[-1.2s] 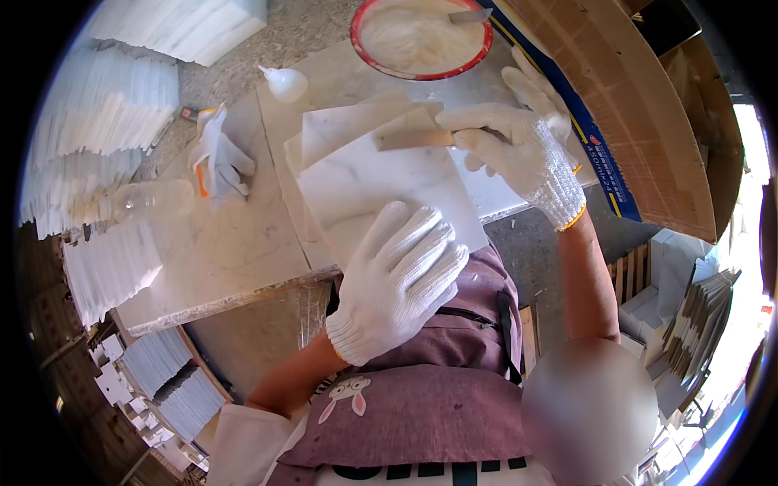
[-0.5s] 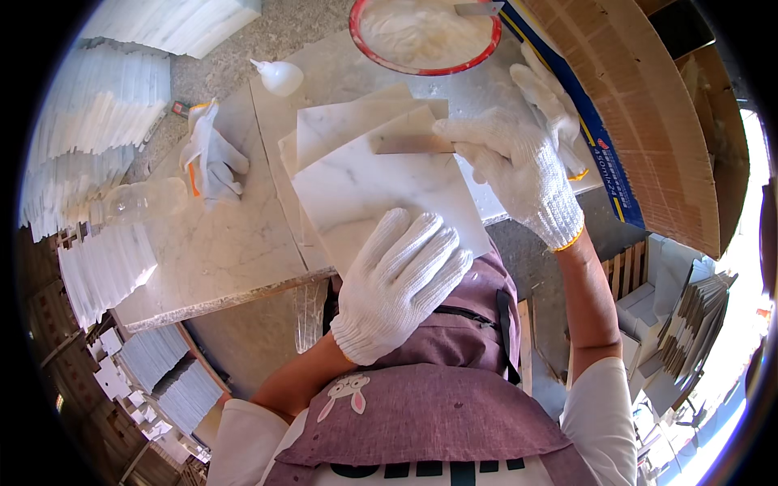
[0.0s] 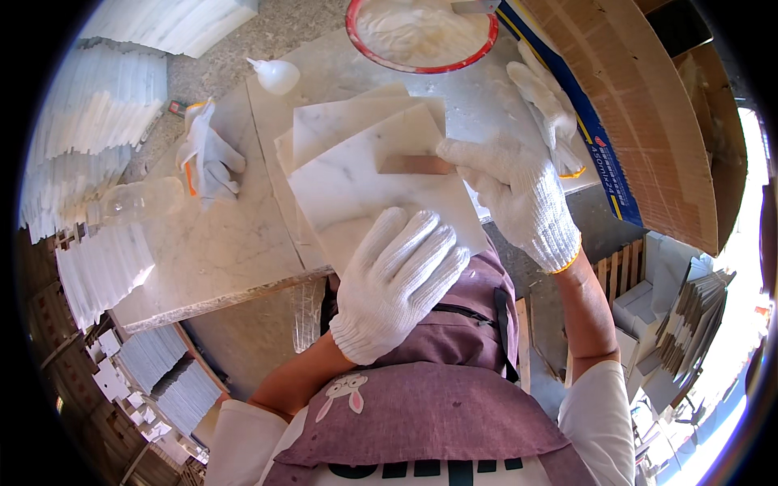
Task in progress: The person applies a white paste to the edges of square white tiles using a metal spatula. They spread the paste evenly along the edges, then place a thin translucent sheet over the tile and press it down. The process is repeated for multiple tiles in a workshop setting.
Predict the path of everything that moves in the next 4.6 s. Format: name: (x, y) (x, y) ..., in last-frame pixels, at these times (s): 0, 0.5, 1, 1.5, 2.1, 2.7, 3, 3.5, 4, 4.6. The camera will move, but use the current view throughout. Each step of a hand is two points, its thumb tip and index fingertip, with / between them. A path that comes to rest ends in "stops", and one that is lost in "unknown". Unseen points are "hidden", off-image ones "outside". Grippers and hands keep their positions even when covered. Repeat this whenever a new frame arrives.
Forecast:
flat metal spatula blade: (424, 164) (421, 145) (420, 156) (449, 183) (464, 243) (530, 186) (487, 158) (465, 150) (415, 128) (428, 174)
square white marble tile: (387, 198) (388, 197) (389, 199) (388, 199) (403, 206) (386, 199) (384, 213) (388, 221) (384, 223) (390, 217)
left hand: (439, 278)/(458, 255) (437, 277)/(459, 252) (436, 274)/(460, 253) (429, 269)/(458, 251) (492, 276)/(483, 264) (464, 249)/(494, 224) (465, 283)/(486, 262) (426, 258)/(441, 232) (412, 264)/(439, 249) (421, 265)/(446, 253)
right hand: (470, 172)/(450, 149) (461, 146)/(445, 131) (462, 159)/(442, 142) (493, 181)/(469, 165) (490, 280)/(499, 229) (515, 209)/(503, 194) (495, 194)/(483, 174) (481, 192)/(475, 163) (457, 178)/(440, 140) (465, 220)/(452, 183)

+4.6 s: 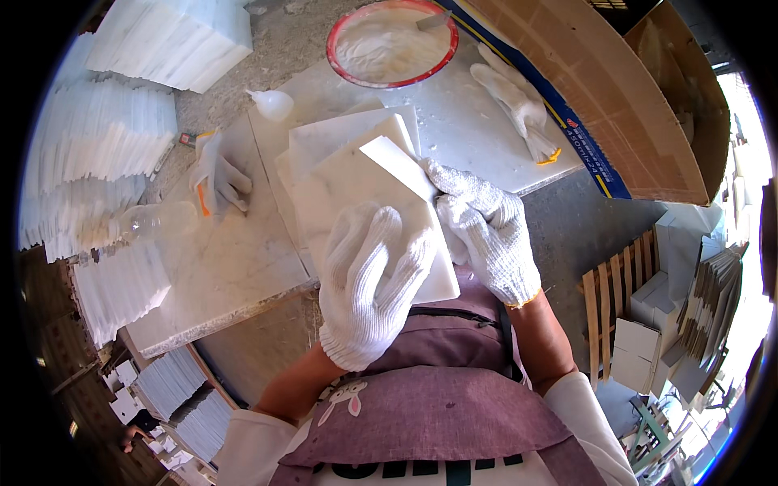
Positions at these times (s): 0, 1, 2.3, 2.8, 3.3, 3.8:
flat metal spatula blade: (404, 170) (483, 210) (454, 73) (413, 70) (405, 73) (428, 83)
left hand: (410, 258)/(427, 240) (421, 255)/(438, 223) (465, 334)/(488, 303) (406, 246)/(413, 212) stops
right hand: (442, 208)/(425, 176) (506, 241)/(488, 209) (505, 94)/(494, 71) (440, 65)/(435, 60) (431, 69)/(424, 66) (469, 90)/(456, 72)

